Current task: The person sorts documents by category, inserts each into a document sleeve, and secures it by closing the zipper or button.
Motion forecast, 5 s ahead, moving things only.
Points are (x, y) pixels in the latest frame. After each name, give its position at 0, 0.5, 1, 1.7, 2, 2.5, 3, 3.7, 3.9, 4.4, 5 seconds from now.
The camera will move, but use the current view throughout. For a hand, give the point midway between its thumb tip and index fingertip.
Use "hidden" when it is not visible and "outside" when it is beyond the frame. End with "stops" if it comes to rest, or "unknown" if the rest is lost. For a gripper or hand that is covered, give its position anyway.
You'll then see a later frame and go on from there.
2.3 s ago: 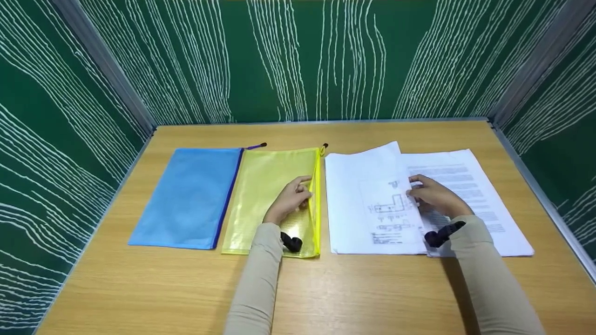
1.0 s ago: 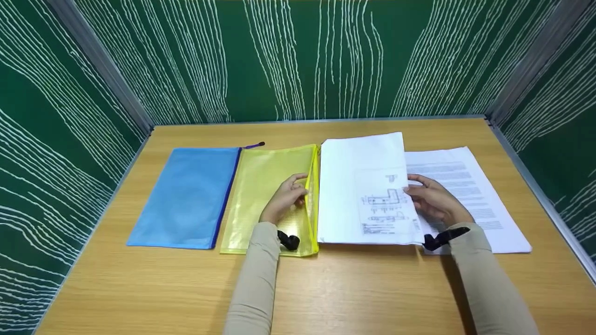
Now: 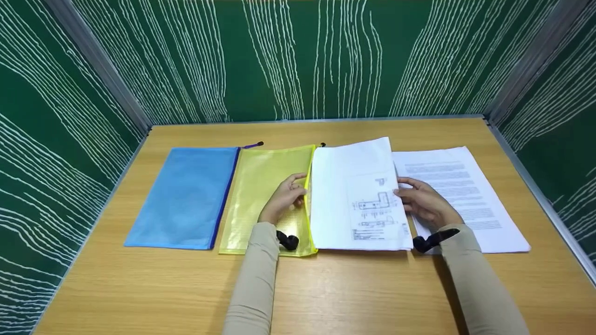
white document with technical diagram: (358, 195) (357, 194) (357, 193) (354, 193) (352, 194) (347, 194) (343, 195) (340, 196) (338, 197) (332, 198) (328, 197)
right hand: (404, 185) (404, 181) (405, 179) (402, 179) (400, 179) (394, 181) (391, 182) (386, 185) (385, 186) (379, 187) (375, 187)

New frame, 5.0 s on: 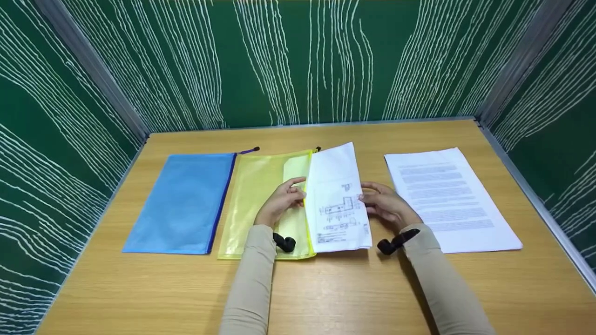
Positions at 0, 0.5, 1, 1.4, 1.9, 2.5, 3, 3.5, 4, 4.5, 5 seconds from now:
white document with technical diagram: (323, 200) (318, 201) (314, 201) (311, 202) (307, 202) (299, 203) (294, 204) (289, 203) (285, 204) (282, 204) (278, 205)
right hand: (370, 190) (365, 191) (360, 191) (357, 191) (353, 190) (347, 190) (341, 190) (337, 191) (333, 192) (329, 194) (325, 196)

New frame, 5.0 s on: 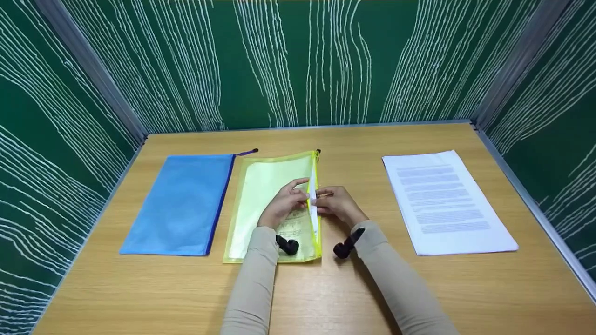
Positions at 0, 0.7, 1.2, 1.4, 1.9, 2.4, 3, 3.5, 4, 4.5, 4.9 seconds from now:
left hand: (322, 186) (322, 186) (323, 187) (324, 188) (326, 187) (318, 173) (319, 168) unknown
right hand: (324, 197) (322, 198) (327, 196) (329, 194) (341, 186) (349, 177) (349, 169) (344, 161) (335, 155) (331, 154) (336, 158)

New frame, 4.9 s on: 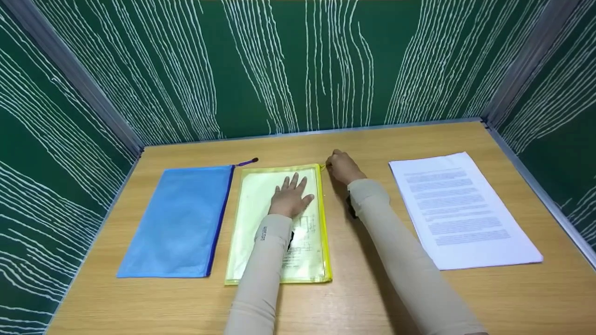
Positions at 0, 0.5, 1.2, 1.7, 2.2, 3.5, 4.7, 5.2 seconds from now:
right hand: (340, 165) (347, 168) (349, 176) (348, 181) (349, 184) (353, 191) (355, 196) (356, 198)

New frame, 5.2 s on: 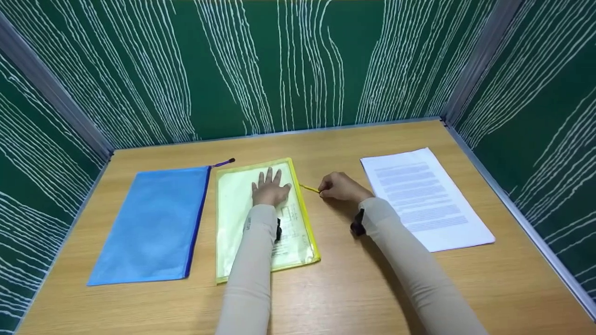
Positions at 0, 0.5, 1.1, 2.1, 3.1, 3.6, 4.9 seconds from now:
right hand: (331, 193) (332, 196) (335, 199) (338, 208) (342, 213) (346, 221) (353, 234)

